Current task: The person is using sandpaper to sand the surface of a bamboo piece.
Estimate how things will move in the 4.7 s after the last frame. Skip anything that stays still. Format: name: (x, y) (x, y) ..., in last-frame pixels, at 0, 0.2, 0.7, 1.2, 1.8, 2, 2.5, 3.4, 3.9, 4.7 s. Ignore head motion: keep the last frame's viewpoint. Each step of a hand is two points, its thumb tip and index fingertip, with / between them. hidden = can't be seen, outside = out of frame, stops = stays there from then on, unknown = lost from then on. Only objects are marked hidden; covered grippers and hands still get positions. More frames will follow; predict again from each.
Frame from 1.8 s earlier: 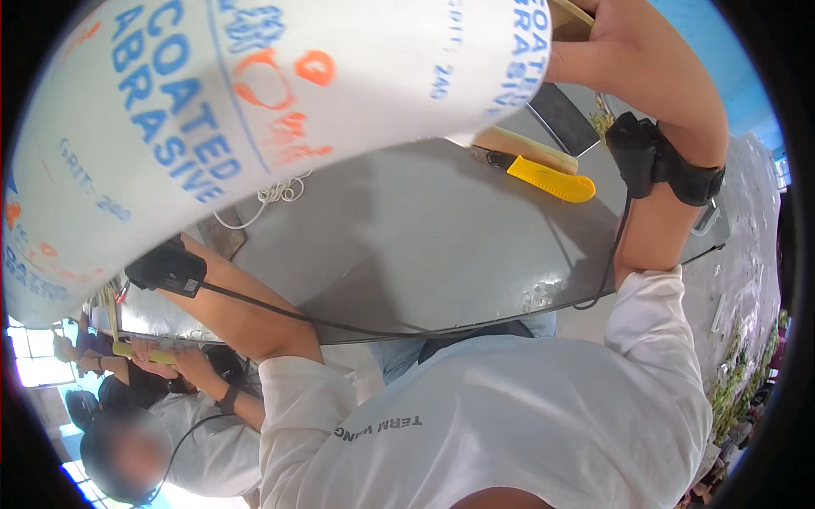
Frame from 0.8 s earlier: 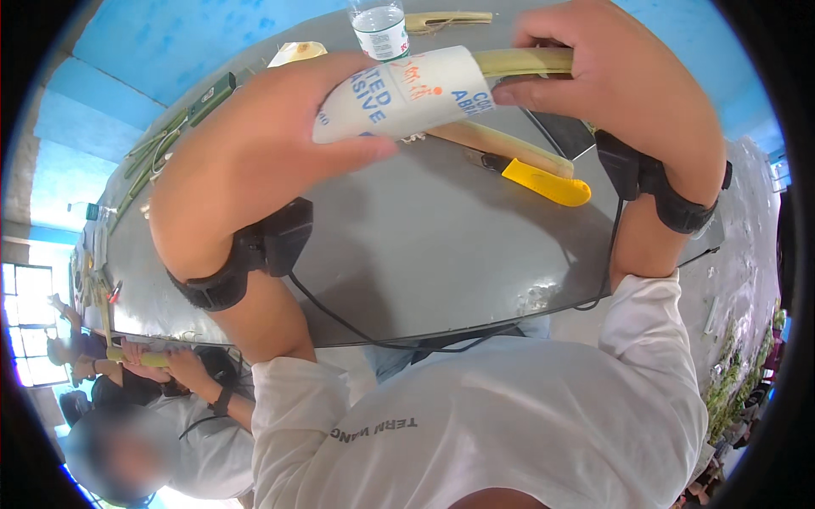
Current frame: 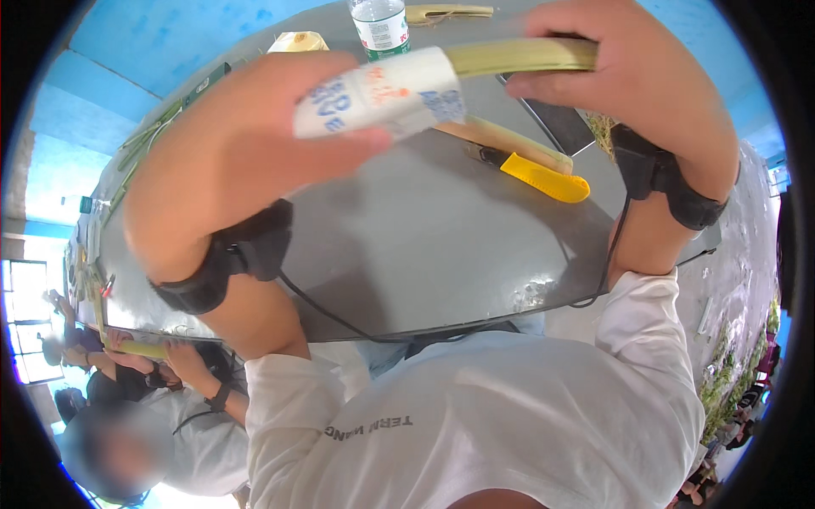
white printed sandpaper sheet: (376, 97) (354, 97) (304, 93) (327, 110) (426, 93) (415, 92) (375, 103) (336, 78) (321, 75) (275, 145)
split green bamboo piece: (490, 57) (482, 54) outside (397, 48) (503, 66) (499, 77) (487, 96) (441, 24) (426, 12) (372, 13)
left hand: (389, 146)/(362, 92) (340, 147)/(324, 100) (307, 100)/(296, 94) (375, 119)/(348, 100) (431, 152)/(382, 102) (402, 154)/(354, 99) (369, 151)/(332, 76) (355, 126)/(324, 84) (349, 120)/(326, 84) outside
right hand: (520, 98)/(559, 79) (504, 90)/(542, 60) (688, 27)/(678, 29) (746, 121)/(740, 112) (590, 26)/(580, 4) (505, 46)/(487, 23) (487, 131)/(475, 89) outside outside outside

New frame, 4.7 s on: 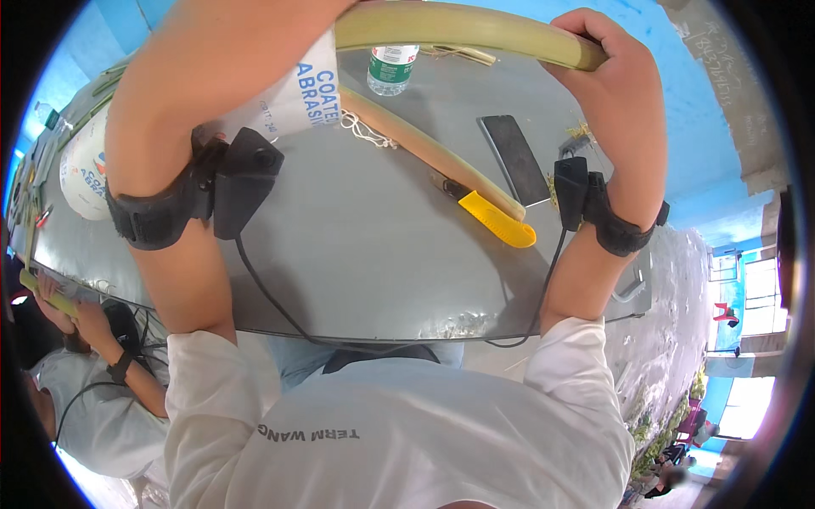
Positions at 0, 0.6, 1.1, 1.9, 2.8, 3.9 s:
white printed sandpaper sheet: (290, 99) (318, 110) (307, 106) (319, 67) (334, 71) (358, 135)
split green bamboo piece: (407, 23) (445, 27) (435, 31) (450, 44) (423, 69) (523, 68)
left hand: outside (355, 41)/(320, 52) (359, 44)/(296, 87) (338, 115)/(318, 63) (394, 107)/(320, 85) (430, 71)/(383, 32)
right hand: (548, 58)/(565, 46) (592, 67)/(591, 50) (575, 65)/(579, 48) (577, 69)/(586, 62) (550, 76)/(560, 67) (521, 77)/(523, 56)

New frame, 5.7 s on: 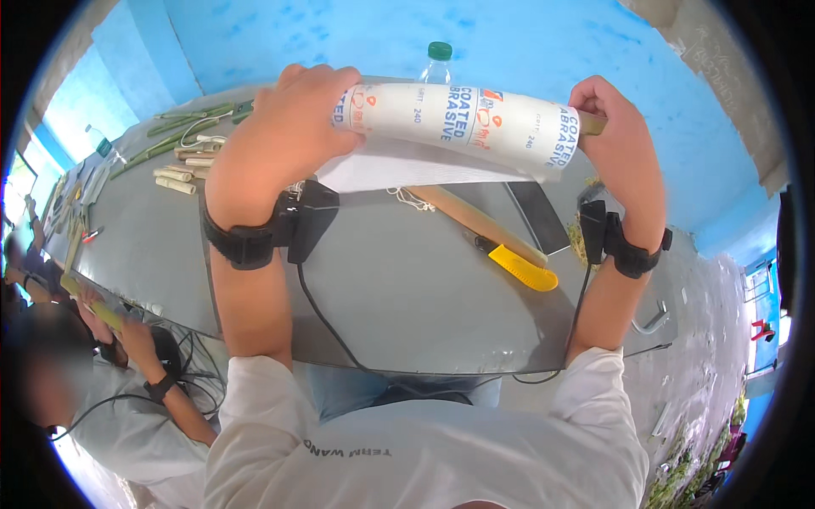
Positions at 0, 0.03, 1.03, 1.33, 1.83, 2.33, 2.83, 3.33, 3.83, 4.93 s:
white printed sandpaper sheet: (446, 127) (443, 127) (415, 103) (401, 92) (419, 113) (415, 107) (428, 126) (405, 133) (424, 130) (422, 136)
split green bamboo piece: (590, 123) (588, 123) (579, 102) (572, 91) (576, 103) (588, 91) (590, 102) (580, 97) (597, 107) hidden
left hand: (342, 136)/(346, 87) (346, 140)/(350, 92) (294, 101)/(290, 74) (288, 104)/(281, 82) (300, 108)/(295, 88) (304, 109)/(300, 88) (308, 111)/(294, 94) (312, 116)/(293, 103) (301, 113)/(293, 92) (300, 93)/(294, 71)
right hand: (571, 125)/(583, 108) (566, 126)/(578, 109) (593, 110)/(603, 94) (605, 109)/(614, 93) (595, 112)/(597, 93) (592, 102)/(597, 83) (589, 104)/(604, 95) (577, 109)/(586, 91) (578, 114)/(587, 94) (577, 90)/(588, 75)

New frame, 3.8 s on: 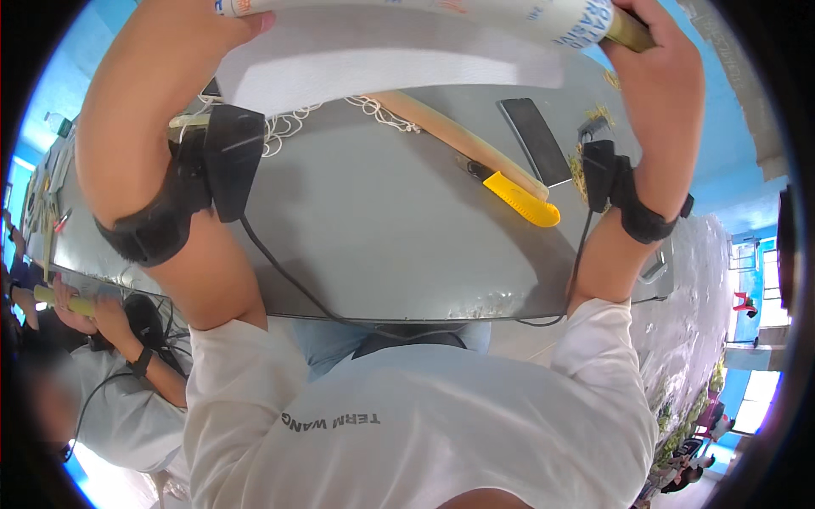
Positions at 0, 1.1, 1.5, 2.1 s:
white printed sandpaper sheet: (407, 36) (404, 46) (337, 32) (368, 9)
left hand: (251, 26)/(244, 7) (251, 7)/outside (231, 13)/outside (220, 1)/outside
right hand: (602, 33)/(615, 13) (603, 6)/outside (609, 26)/(624, 13) (612, 15)/(628, 4)

